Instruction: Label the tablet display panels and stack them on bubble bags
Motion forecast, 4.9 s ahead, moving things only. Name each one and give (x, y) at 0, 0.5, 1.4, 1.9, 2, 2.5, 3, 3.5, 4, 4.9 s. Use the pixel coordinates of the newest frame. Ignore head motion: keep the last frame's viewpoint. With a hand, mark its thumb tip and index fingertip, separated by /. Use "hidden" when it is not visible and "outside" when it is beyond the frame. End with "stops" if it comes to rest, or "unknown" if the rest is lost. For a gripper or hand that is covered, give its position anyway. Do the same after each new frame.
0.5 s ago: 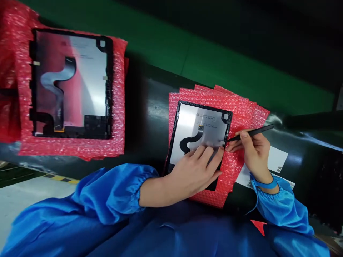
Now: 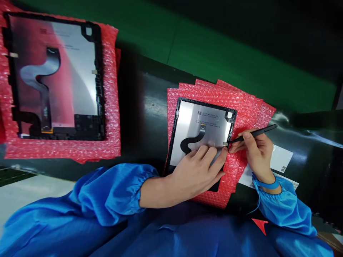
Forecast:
black tweezers: (253, 133) (254, 134) (281, 180) (280, 178) (281, 178) (274, 167) (205, 117) (205, 116) (208, 115) (252, 140)
left hand: (222, 169)/(224, 149) (222, 169)/(224, 143) (234, 206)/(246, 180) (234, 204)/(246, 179) (234, 205)/(247, 179) (231, 227)/(230, 192) (212, 186)/(208, 150) (209, 181)/(207, 150) (203, 186)/(208, 148) (193, 123)/(191, 107)
right hand: (244, 132)/(239, 135) (243, 133)/(238, 136) (271, 176)/(268, 173) (269, 175)/(267, 173) (272, 175)/(268, 173) (271, 162)/(265, 162) (189, 113)/(194, 119) (190, 113)/(196, 118) (192, 111)/(198, 116) (251, 136)/(245, 133)

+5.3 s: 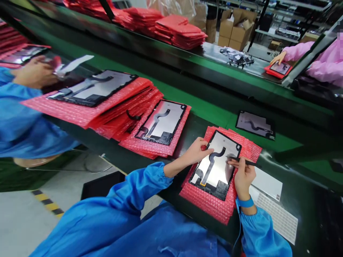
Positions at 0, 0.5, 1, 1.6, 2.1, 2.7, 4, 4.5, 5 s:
black tweezers: (242, 161) (263, 169) (259, 168) (271, 170) (288, 184) (297, 196) (250, 153) (250, 153) (264, 155)
tablet display panel with flex cable: (216, 164) (198, 143) (157, 119) stops
tablet display panel with flex cable: (256, 125) (256, 125) (256, 125) (247, 117) (235, 135) (220, 158) stops
red bubble bag: (215, 171) (204, 150) (160, 127) (155, 124) stops
left hand: (216, 150)/(206, 153) (192, 123)/(189, 120) (151, 105)/(150, 98) (231, 112)/(226, 111) unknown
right hand: (242, 157)/(239, 159) (265, 166)/(263, 164) (260, 166)/(256, 164) (270, 166)/(264, 165) (288, 181)/(283, 180) (290, 191)/(285, 194) (248, 150)/(244, 155) (248, 151)/(244, 155) (260, 153)/(256, 157)

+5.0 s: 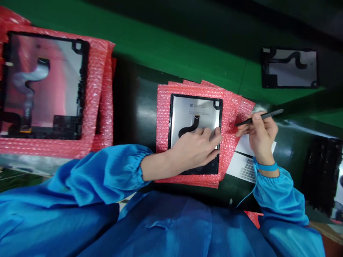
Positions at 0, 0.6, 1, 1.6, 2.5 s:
black tweezers: (260, 118) (264, 171) (263, 170) (229, 126) (198, 106)
left hand: (216, 149)/(217, 131) (228, 199)/(236, 172) (229, 200)/(237, 172) (219, 183)/(212, 157) (203, 170)/(201, 138)
right hand: (254, 116)/(248, 120) (255, 168)/(252, 167) (254, 167)/(251, 167) (220, 122)/(221, 125) (185, 104)/(190, 110)

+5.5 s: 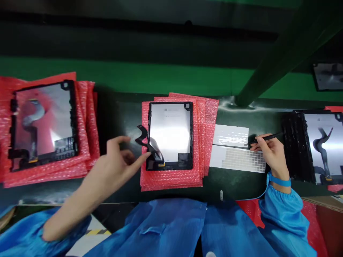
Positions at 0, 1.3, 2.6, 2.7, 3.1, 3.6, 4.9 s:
black tweezers: (267, 138) (268, 137) (209, 117) (209, 118) (209, 117) (238, 124) (244, 151)
left hand: (149, 152)/(137, 146) (237, 172)/(242, 146) (193, 149)/(191, 135) (193, 149)/(191, 134) (194, 148)/(192, 129) (197, 147)/(193, 129) (214, 192)/(210, 173)
right hand: (257, 137)/(256, 139) (261, 135)/(262, 138) (201, 114)/(205, 119) (202, 114)/(206, 119) (201, 114)/(205, 119) (232, 121)/(232, 125) (238, 146)/(238, 149)

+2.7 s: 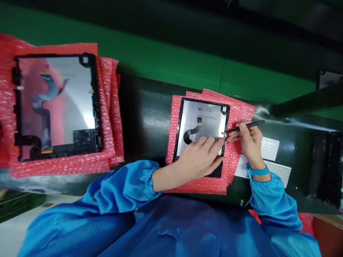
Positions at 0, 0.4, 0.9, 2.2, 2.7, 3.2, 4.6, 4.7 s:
black tweezers: (245, 126) (246, 126) (280, 140) (279, 169) (206, 109) (202, 110) (258, 113) (268, 118)
tablet display panel with flex cable: (202, 136) (202, 136) (202, 136) (202, 136) (202, 136) (202, 136) (160, 123) (131, 110)
red bubble bag: (199, 143) (199, 143) (199, 143) (199, 143) (199, 143) (199, 143) (166, 138) (140, 127)
left hand: (222, 156)/(221, 140) (224, 156)/(223, 134) (225, 154)/(222, 134) (242, 204)/(236, 183) (208, 162)/(203, 133) (209, 163)/(203, 137) (128, 116)/(101, 82) (86, 108)/(39, 65)
right hand: (241, 123)/(238, 126) (241, 123)/(238, 126) (275, 137)/(268, 139) (274, 163)/(268, 163) (193, 107)/(199, 113) (192, 106)/(196, 113) (252, 112)/(253, 112) (258, 116)/(258, 114)

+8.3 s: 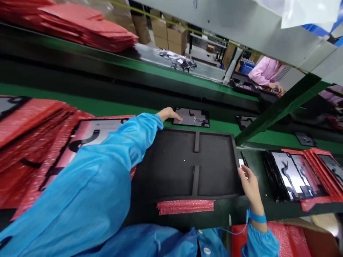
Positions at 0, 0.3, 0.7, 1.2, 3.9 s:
tablet display panel with flex cable: (191, 117) (186, 110) (174, 162) (175, 162) hidden
black foam tray: (188, 164) (190, 163) (198, 162) (194, 164) (179, 172)
left hand: (182, 122)/(176, 116) (179, 106)/(177, 102) (158, 183)/(177, 174) (154, 189)/(171, 177) unknown
right hand: (239, 169)/(240, 166) (235, 168)/(235, 165) (237, 169)/(237, 166) (236, 170)/(234, 166) (293, 176)/(300, 178)

